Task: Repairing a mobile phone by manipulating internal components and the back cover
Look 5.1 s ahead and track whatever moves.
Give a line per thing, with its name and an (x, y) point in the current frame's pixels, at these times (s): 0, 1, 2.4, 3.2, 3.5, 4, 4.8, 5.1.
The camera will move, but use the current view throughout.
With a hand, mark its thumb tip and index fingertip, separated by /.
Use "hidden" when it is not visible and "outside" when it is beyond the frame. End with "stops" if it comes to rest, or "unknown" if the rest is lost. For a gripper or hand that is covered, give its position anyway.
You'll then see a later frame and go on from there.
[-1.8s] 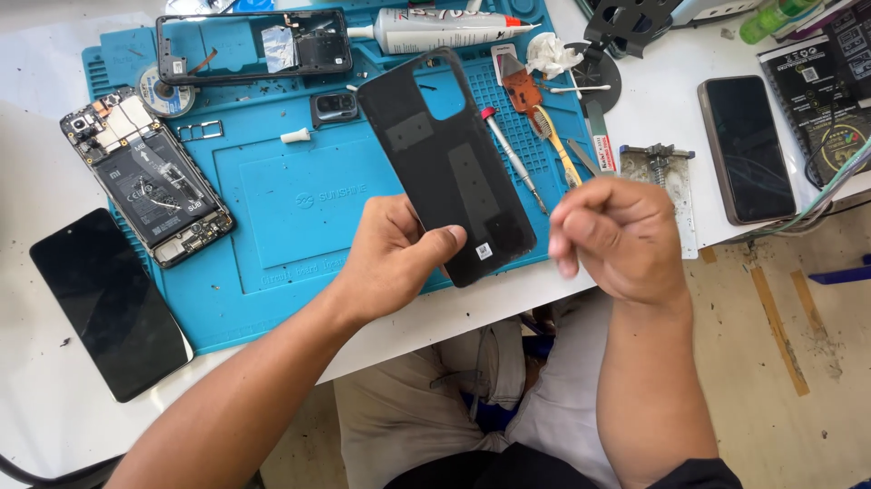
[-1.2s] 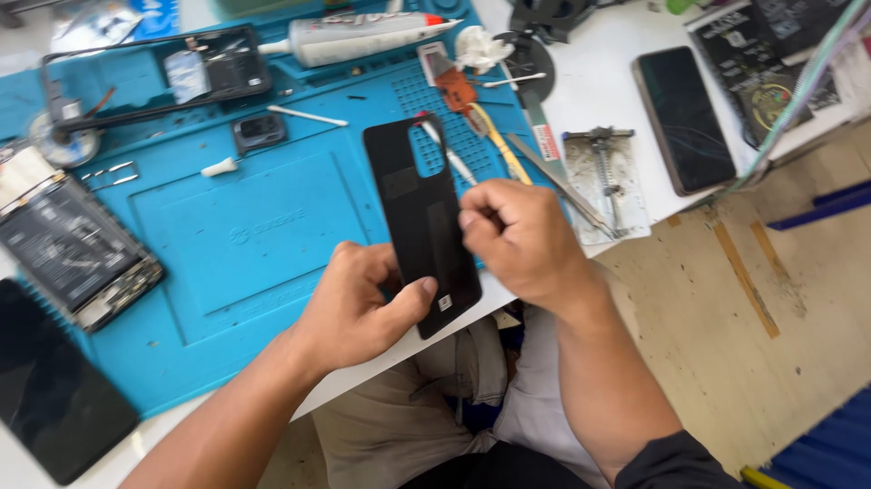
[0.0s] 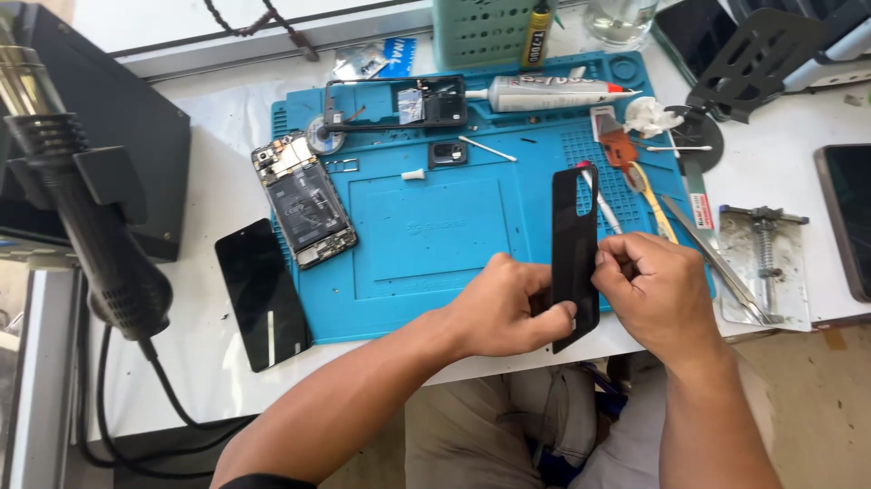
black phone back cover: (574, 255) (563, 240) (553, 223) (579, 244) (583, 253) (582, 253) (599, 285) (604, 290)
left hand: (575, 308)/(544, 322) (572, 296)/(550, 314) (543, 278)/(533, 301) (559, 297)/(538, 316) (568, 307)/(538, 319) (562, 302)/(533, 318) (563, 325)/(532, 333) (562, 338)/(536, 331)
right hand: (602, 249)/(597, 262) (599, 252)/(602, 267) (669, 243)/(661, 255) (619, 244)/(611, 248) (608, 248)/(607, 262) (628, 234)/(617, 249) (655, 240)/(642, 248) (652, 236)/(641, 249)

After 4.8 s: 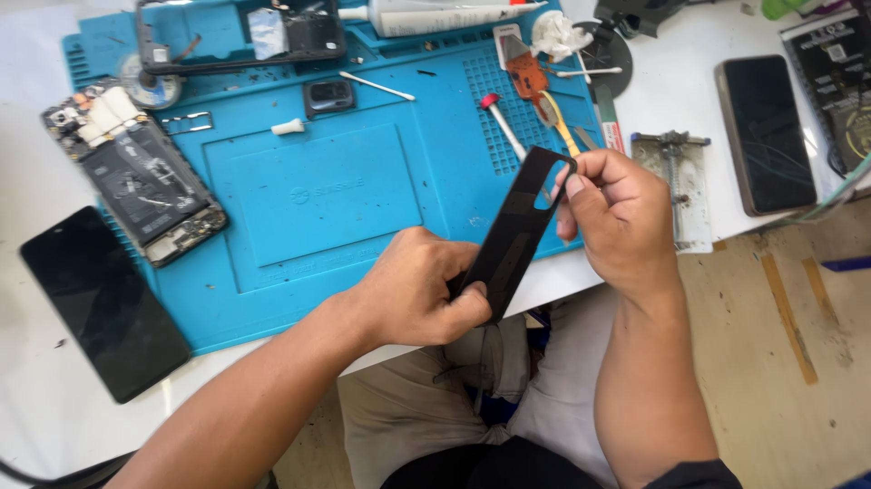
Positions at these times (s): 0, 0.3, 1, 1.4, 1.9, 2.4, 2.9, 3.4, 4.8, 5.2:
black phone back cover: (517, 234) (524, 238) (522, 239) (517, 236) (516, 230) (516, 230) (517, 232) (527, 228) (518, 222) (507, 210)
left hand: (482, 286)/(450, 299) (484, 299)/(456, 295) (489, 294)/(447, 295) (492, 288)/(454, 294) (491, 279)/(464, 289) (484, 282)/(460, 291) (480, 283)/(445, 289) (482, 295)/(455, 291) (477, 285)/(456, 284) (479, 264)/(450, 284)
right hand: (572, 176)/(559, 186) (569, 171)/(558, 187) (570, 170)/(552, 185) (578, 163)/(554, 173) (576, 166)/(565, 170) (557, 174)/(564, 184) (576, 171)/(557, 194) (576, 172)/(561, 187) (567, 168)/(557, 184) (567, 157)/(549, 154)

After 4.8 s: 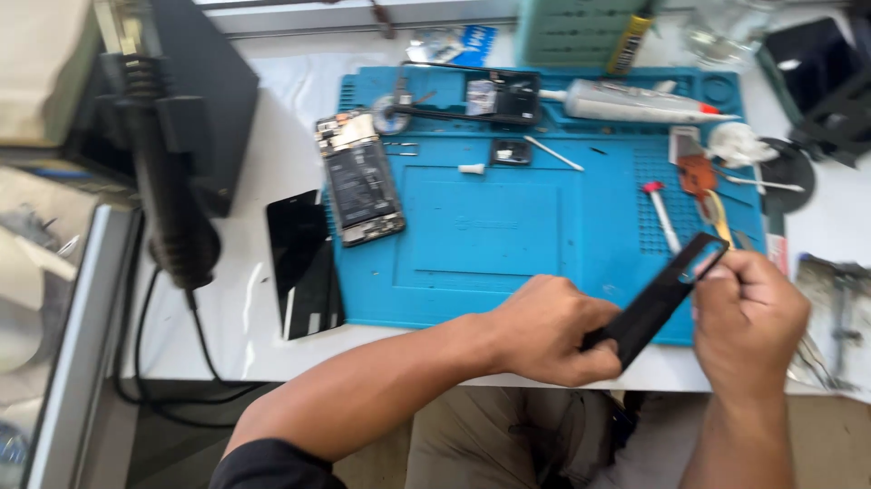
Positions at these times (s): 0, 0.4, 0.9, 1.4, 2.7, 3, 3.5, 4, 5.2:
black phone back cover: (656, 304) (652, 290) (651, 292) (656, 306) (658, 318) (651, 309) (654, 317) (653, 323) (655, 314)
left hand: (604, 348)/(582, 341) (611, 330)/(579, 339) (616, 332)/(583, 341) (618, 342)/(582, 346) (608, 360)/(573, 351) (601, 350)/(567, 346) (610, 360)/(571, 350) (608, 363)/(570, 352) (617, 355)/(578, 352)
right hand: (719, 269)/(704, 281) (727, 259)/(707, 251) (728, 266)/(707, 254) (733, 263)/(714, 266) (747, 270)/(711, 279) (750, 265)/(717, 269) (731, 269)/(706, 278) (737, 280)/(707, 273) (726, 268)/(709, 280)

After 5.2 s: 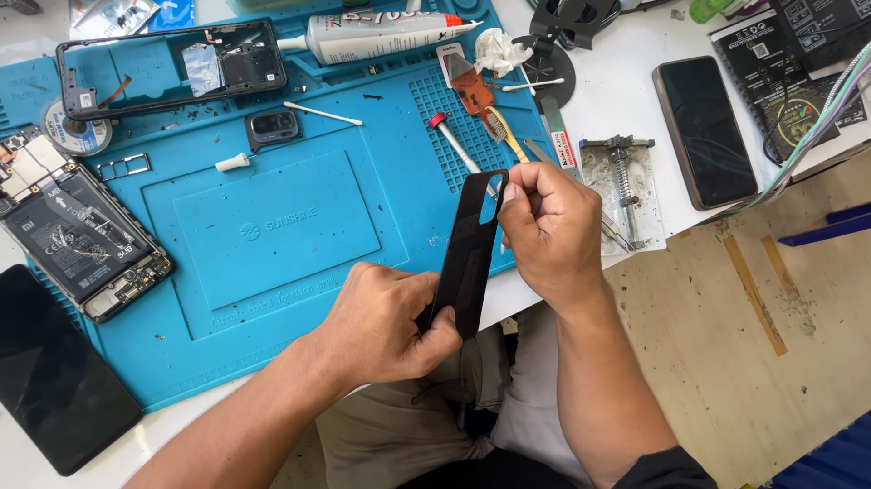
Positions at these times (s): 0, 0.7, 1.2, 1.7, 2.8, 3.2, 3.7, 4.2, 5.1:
black phone back cover: (468, 254) (466, 251) (450, 240) (440, 219) (439, 217) (445, 225) (423, 220) (436, 219) (443, 223)
left hand: (450, 309)/(413, 324) (440, 305)/(416, 330) (429, 292)/(411, 319) (425, 279)/(408, 311) (427, 279)/(403, 308) (437, 287)/(407, 312) (419, 270)/(408, 302) (427, 276)/(413, 305) (427, 285)/(404, 309)
right hand: (512, 184)/(504, 200) (535, 179)/(527, 191) (531, 209)/(534, 214) (484, 218)/(481, 222) (470, 214)/(471, 222) (473, 210)/(472, 228) (486, 203)/(474, 211) (468, 215)/(467, 214) (470, 213)/(477, 232)

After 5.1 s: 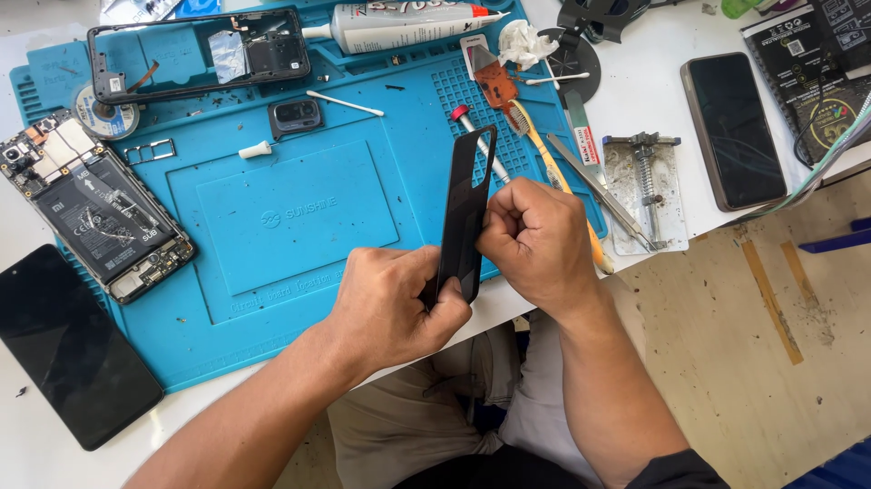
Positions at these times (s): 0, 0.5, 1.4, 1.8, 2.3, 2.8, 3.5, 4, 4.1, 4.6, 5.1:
black phone back cover: (464, 217) (459, 206) (442, 198) (460, 207) (457, 205) (450, 201) (452, 204) (443, 200) (441, 199) (452, 206) (443, 199)
left hand: (446, 279)/(423, 302) (443, 269)/(424, 297) (434, 256)/(424, 288) (451, 280)/(419, 296) (448, 272)/(417, 291) (438, 263)/(412, 290) (441, 261)/(417, 292) (438, 257)/(413, 286) (435, 256)/(413, 284) (444, 265)/(420, 293) (435, 257)/(418, 284)
right hand: (491, 207)/(498, 227) (495, 202)/(497, 218) (495, 202)/(491, 208) (482, 209)/(483, 224) (484, 206)/(481, 222) (481, 205)/(477, 209) (480, 206)/(473, 217) (482, 205)/(467, 211) (480, 202)/(470, 206) (476, 205)/(473, 219) (471, 203)/(467, 214)

